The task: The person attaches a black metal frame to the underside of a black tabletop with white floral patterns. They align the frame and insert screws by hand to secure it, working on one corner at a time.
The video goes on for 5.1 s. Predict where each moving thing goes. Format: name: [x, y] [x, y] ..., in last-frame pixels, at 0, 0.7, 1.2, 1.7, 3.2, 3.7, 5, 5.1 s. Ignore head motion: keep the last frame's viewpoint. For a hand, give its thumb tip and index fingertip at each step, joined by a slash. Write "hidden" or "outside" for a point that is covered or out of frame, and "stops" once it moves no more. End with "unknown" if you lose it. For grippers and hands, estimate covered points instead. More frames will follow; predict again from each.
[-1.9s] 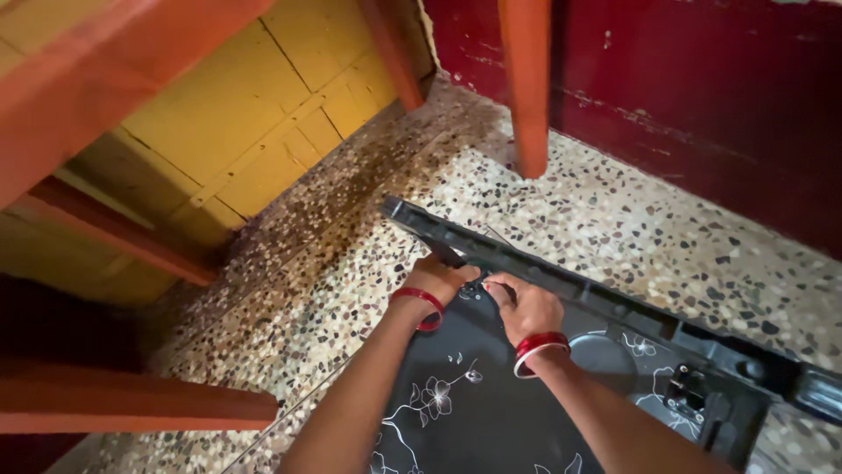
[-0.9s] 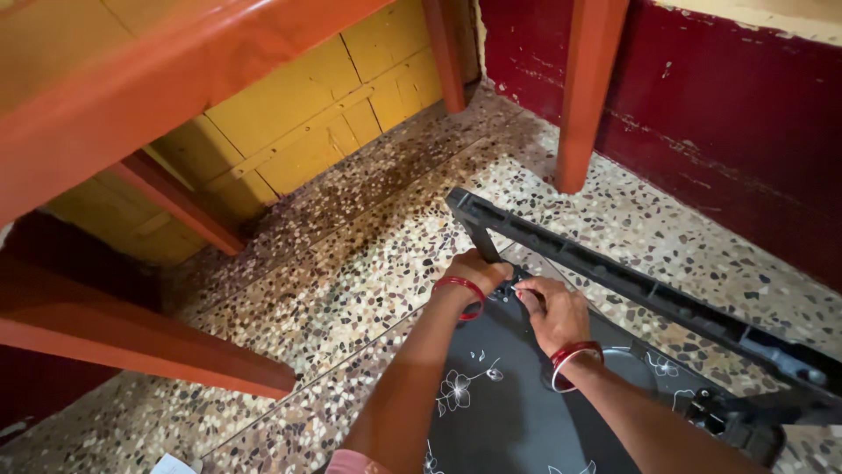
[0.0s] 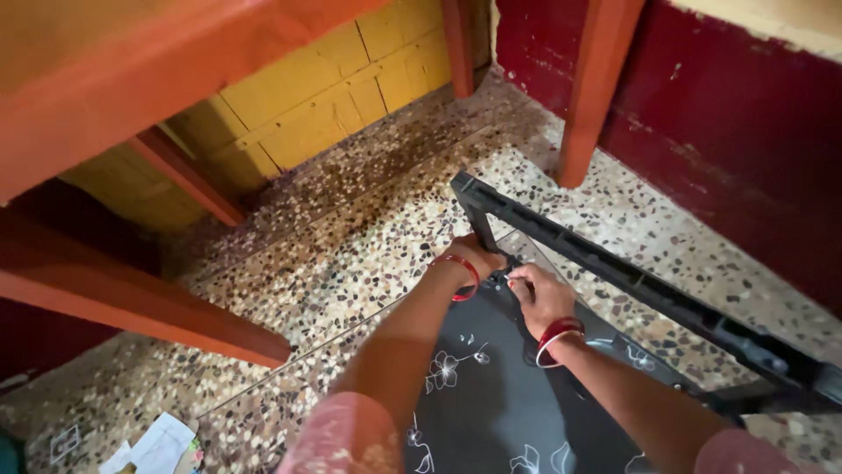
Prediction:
black U-shaped table leg frame: [629, 279] [668, 254] [669, 294] [659, 313] [663, 314] [652, 326] [642, 304] [644, 301]
left hand: [503, 262]/[488, 255] [522, 284]/[505, 280] [529, 278]/[497, 287] [527, 285]/[502, 285] [524, 289]/[500, 287] [522, 292]/[496, 290] [509, 289]/[494, 290] [512, 289]/[496, 288]
right hand: [516, 280]/[515, 276] [521, 314]/[518, 312] [525, 322]/[531, 320] [526, 317]/[529, 319] stops

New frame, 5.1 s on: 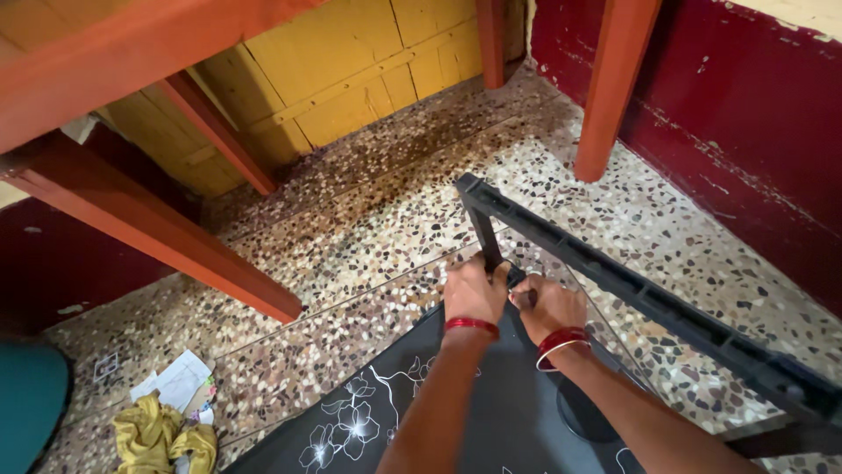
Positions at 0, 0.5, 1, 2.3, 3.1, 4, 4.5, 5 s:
black U-shaped table leg frame: [631, 287] [643, 280] [630, 301] [615, 296] [617, 300] [617, 289] [651, 268] [639, 282]
left hand: [504, 264]/[491, 263] [507, 270]/[488, 272] [508, 257]/[483, 256] [493, 281]/[485, 272] [507, 267]/[485, 272] [507, 269]/[483, 266] [511, 266]/[484, 266] [514, 266]/[489, 265]

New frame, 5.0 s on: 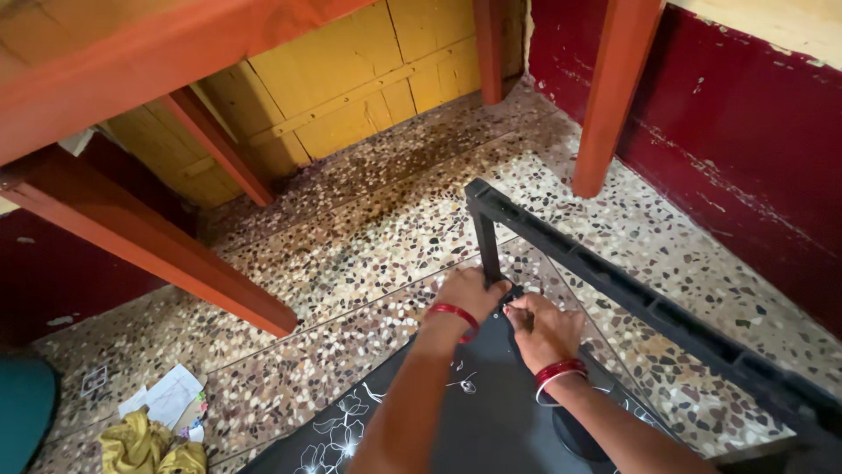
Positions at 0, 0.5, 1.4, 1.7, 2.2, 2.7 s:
black U-shaped table leg frame: [638, 298] [554, 354] [447, 382] [439, 397] [576, 329] [625, 278]
left hand: [513, 281]/[488, 279] [483, 298]/[480, 292] [484, 296]/[476, 299] [484, 298]/[479, 299] [502, 275]/[476, 283] [501, 266]/[474, 273]

